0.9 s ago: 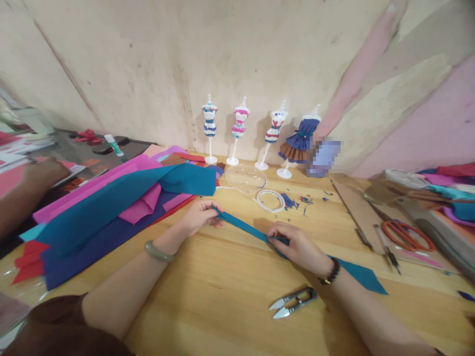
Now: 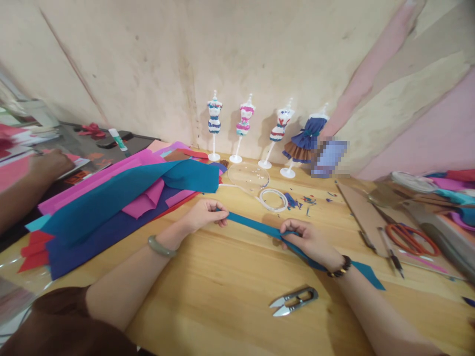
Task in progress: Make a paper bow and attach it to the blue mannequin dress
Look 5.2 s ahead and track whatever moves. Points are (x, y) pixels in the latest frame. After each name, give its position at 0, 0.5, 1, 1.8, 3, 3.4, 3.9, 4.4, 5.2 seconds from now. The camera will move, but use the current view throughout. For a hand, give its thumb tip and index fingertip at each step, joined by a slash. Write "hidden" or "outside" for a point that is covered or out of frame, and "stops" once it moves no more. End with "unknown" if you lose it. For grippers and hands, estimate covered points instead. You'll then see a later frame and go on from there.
teal paper strip: (286, 240) (278, 234) (277, 235) (275, 255) (280, 250) (271, 238) (274, 236) (272, 240) (273, 246)
left hand: (231, 215)/(225, 216) (226, 210)/(222, 200) (222, 208)/(221, 198) (223, 209)/(224, 198) (228, 214)/(226, 205) (228, 217)/(226, 204) (227, 211)/(227, 202) (219, 210)/(229, 201) (240, 237)/(236, 243)
right hand: (279, 234)/(282, 235) (278, 234)/(278, 235) (276, 237)/(283, 237) (261, 238)/(257, 230) (272, 236)/(267, 241) (267, 239)/(268, 242) (269, 236)/(263, 228) (268, 236)/(261, 235) (273, 245)/(265, 242)

